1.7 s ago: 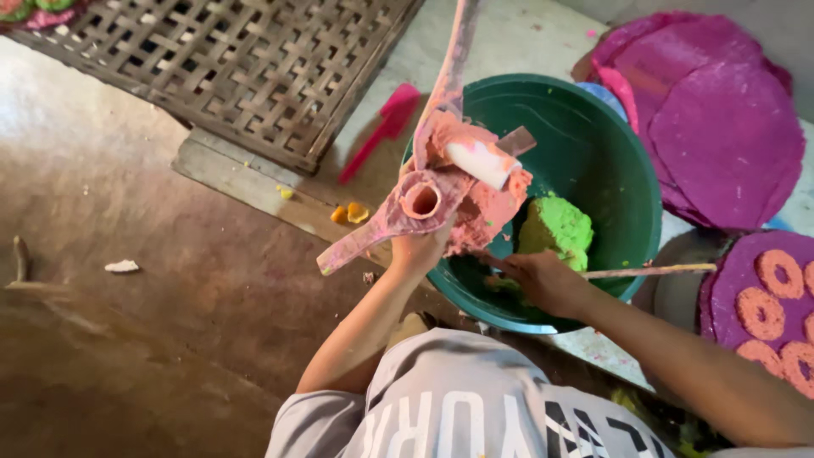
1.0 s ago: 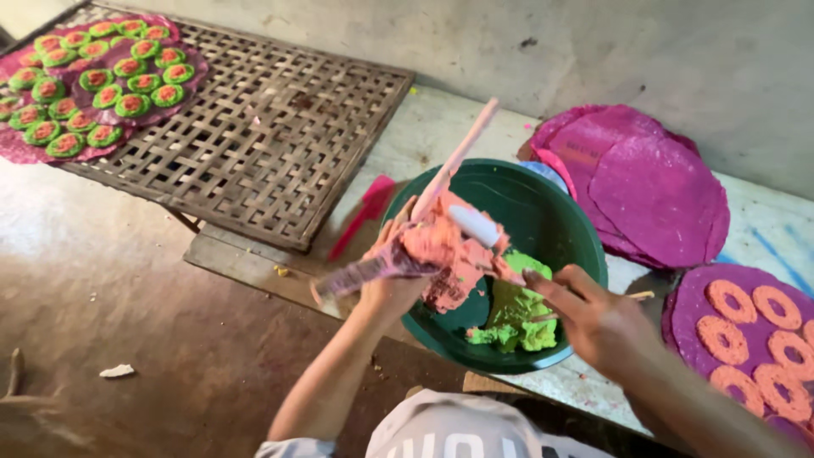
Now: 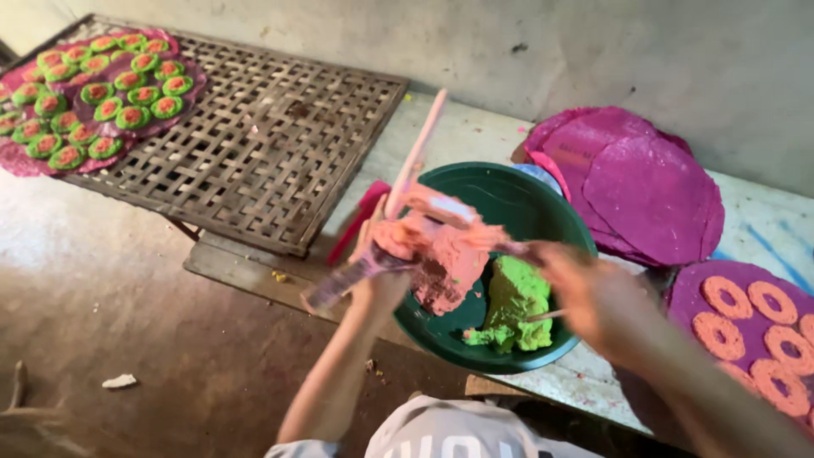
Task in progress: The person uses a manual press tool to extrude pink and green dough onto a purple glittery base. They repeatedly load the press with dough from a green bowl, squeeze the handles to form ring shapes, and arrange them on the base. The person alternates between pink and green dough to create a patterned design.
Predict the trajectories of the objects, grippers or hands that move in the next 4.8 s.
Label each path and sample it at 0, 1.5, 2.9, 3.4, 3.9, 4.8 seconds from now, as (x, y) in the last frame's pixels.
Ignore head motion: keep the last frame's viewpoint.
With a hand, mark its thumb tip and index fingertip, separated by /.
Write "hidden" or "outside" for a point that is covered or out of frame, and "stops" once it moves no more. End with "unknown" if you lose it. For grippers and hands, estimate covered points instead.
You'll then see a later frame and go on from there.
wooden dough press with pink residue: (394, 232) (437, 245) (386, 211) (323, 184) (541, 249) outside
short pink dough spatula: (506, 246) (489, 265) (483, 252) (495, 256) (465, 252) (419, 247)
left hand: (420, 250)/(393, 211) (452, 278)/(443, 227) (418, 221)/(396, 192) (353, 212)/(343, 193) (510, 309)/(524, 285) outside
right hand: (547, 280)/(532, 244) (555, 297)/(531, 271) (492, 281)/(479, 255) (519, 278)/(502, 264) (645, 229)/(578, 170) outside

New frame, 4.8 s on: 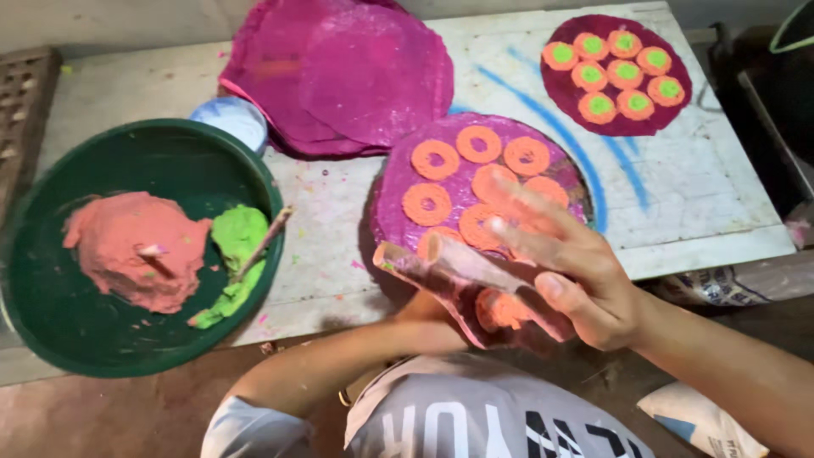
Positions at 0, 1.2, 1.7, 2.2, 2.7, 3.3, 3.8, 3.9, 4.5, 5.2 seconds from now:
wooden dough press with pink residue: (496, 299) (540, 192) (522, 223) (495, 215) (499, 215) (484, 217) (623, 182) (632, 186) (609, 161) (373, 99)
thin metal ring mold: (433, 229) (433, 229) (433, 229) (433, 229) (433, 229) (433, 229) (435, 228) (434, 230) (435, 240) (346, 265)
left hand: (506, 338)/(512, 294) (386, 181)/(367, 154) (367, 159)/(396, 108) (337, 148)/(355, 125) (355, 147)/(373, 138) (327, 138)/(360, 126) (458, 249)/(405, 199) (457, 248)/(409, 200) (446, 261)/(398, 208) (322, 341)/(311, 310)
right hand: (545, 291)/(511, 224) (616, 204)/(535, 211) (591, 199)/(556, 240) (539, 184)/(533, 224) (523, 181)/(524, 225) (515, 193)/(522, 240) (667, 195)/(592, 199) (684, 206)/(596, 221) (640, 202)/(555, 187) (353, 118)/(366, 103)

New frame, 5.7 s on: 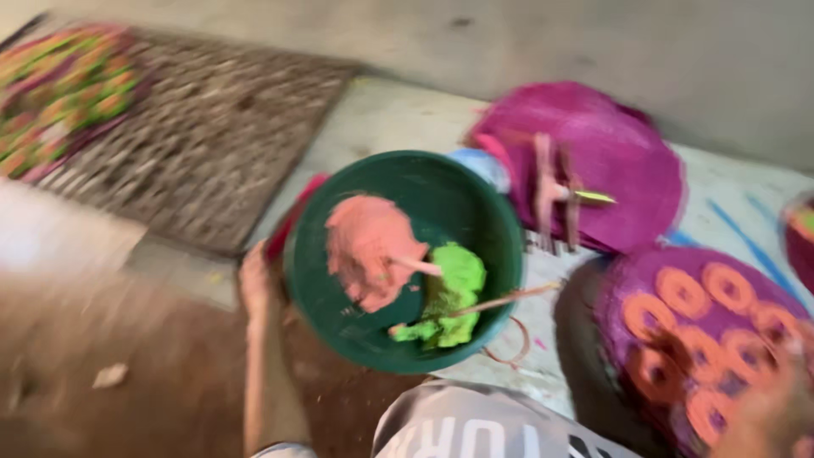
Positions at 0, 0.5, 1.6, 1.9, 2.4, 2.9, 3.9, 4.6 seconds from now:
wooden dough press with green residue: hidden hidden outside outside outside (767, 341) (760, 323) (795, 446)
left hand: (267, 247)/(274, 238) (344, 239)/(328, 222) (560, 370)/(544, 348) (592, 382)/(576, 354) (657, 387)/(637, 353) (716, 250)/(714, 276) (718, 340)/(682, 305) outside
right hand: (750, 319)/(766, 307) outside outside outside outside outside outside/(812, 388) outside

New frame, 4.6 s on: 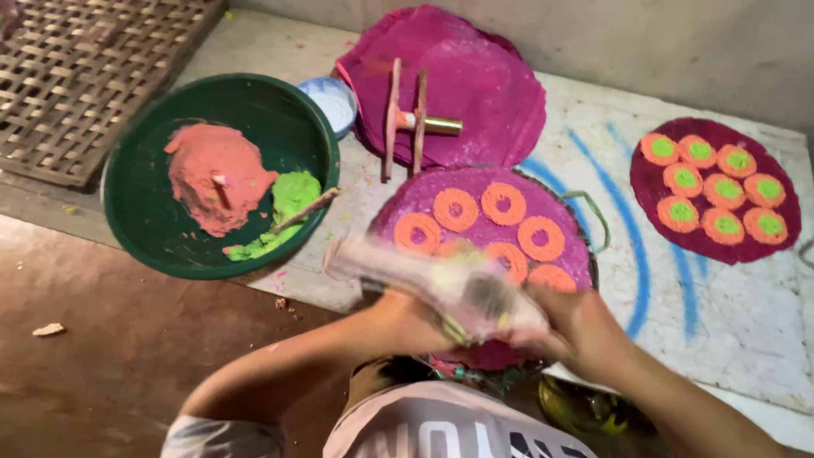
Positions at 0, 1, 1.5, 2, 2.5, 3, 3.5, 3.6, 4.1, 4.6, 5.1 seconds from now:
wooden dough press with green residue: (464, 295) (119, 288) (136, 213) (125, 204) (75, 175) (120, 191) (116, 189) (120, 188) (86, 168) (121, 204) (117, 181)
long wooden stick for green dough: (305, 211) (305, 211) (305, 211) (305, 211) (305, 211) (312, 209) (317, 216) (320, 228) (289, 219) (204, 212) (197, 199)
left hand: (486, 331)/(492, 305) (82, 312)/(119, 287) (111, 267)/(135, 243) (95, 252)/(113, 230) (85, 215)/(80, 182) (125, 178)/(128, 160) (140, 189)/(105, 159) (148, 192)/(108, 160) (91, 156)/(88, 133) (127, 211)/(121, 165) (126, 200)/(115, 146)
right hand: (522, 334)/(531, 307) (260, 279)/(269, 268) (94, 182)/(14, 147) (112, 184)/(20, 185) (191, 189)/(175, 158) (274, 212)/(277, 212) (271, 210)/(303, 216) (270, 224)/(302, 235) (248, 222)/(263, 216) (121, 220)/(114, 204) (110, 208)/(105, 192)

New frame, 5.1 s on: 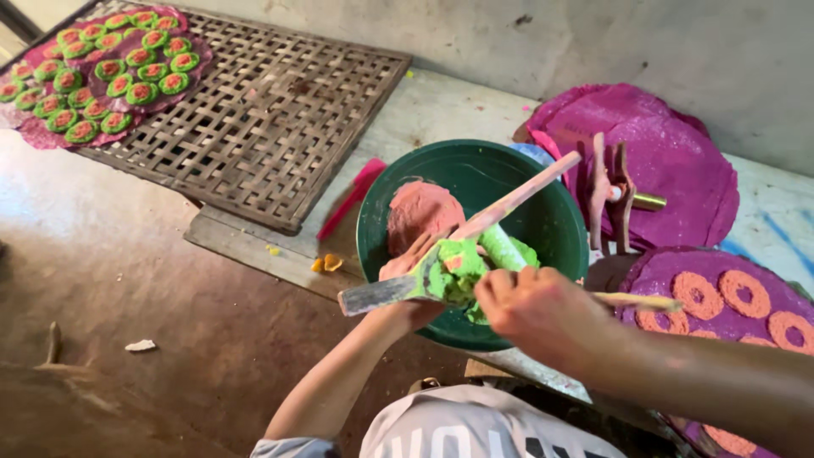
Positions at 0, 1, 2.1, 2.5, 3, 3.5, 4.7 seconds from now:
wooden dough press with green residue: (452, 261) (420, 199) (436, 236) (426, 217) (422, 240) (418, 233) (352, 170)
long wooden stick for green dough: (591, 298) (504, 283) (627, 283) (597, 255) (620, 274) (617, 277) (584, 287)
left hand: (465, 281)/(462, 230) (436, 212)/(411, 175) (455, 274)/(446, 221) (451, 244)/(443, 223) (451, 269)/(435, 214) (432, 238)/(410, 200) (389, 215)/(382, 198)
right hand: (519, 301)/(510, 285) (500, 295)/(495, 270) (549, 291)/(535, 268) (506, 249)/(499, 229) (526, 286)/(513, 269) (519, 282)/(505, 258) (565, 296)/(555, 279)

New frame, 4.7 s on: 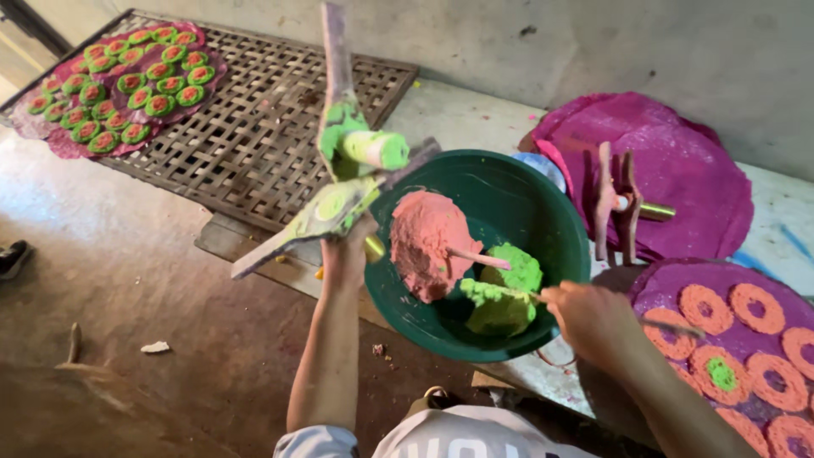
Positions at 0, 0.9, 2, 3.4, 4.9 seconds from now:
wooden dough press with green residue: (341, 178) outside outside (745, 353) (734, 309)
long wooden stick for green dough: (572, 305) (539, 278) stops
left hand: (375, 223)/(369, 206) outside outside (648, 255)/(674, 261) (644, 224)/(670, 215)
right hand: (547, 312)/(539, 295) outside outside (810, 377)/(779, 403) (798, 323)/(756, 363)

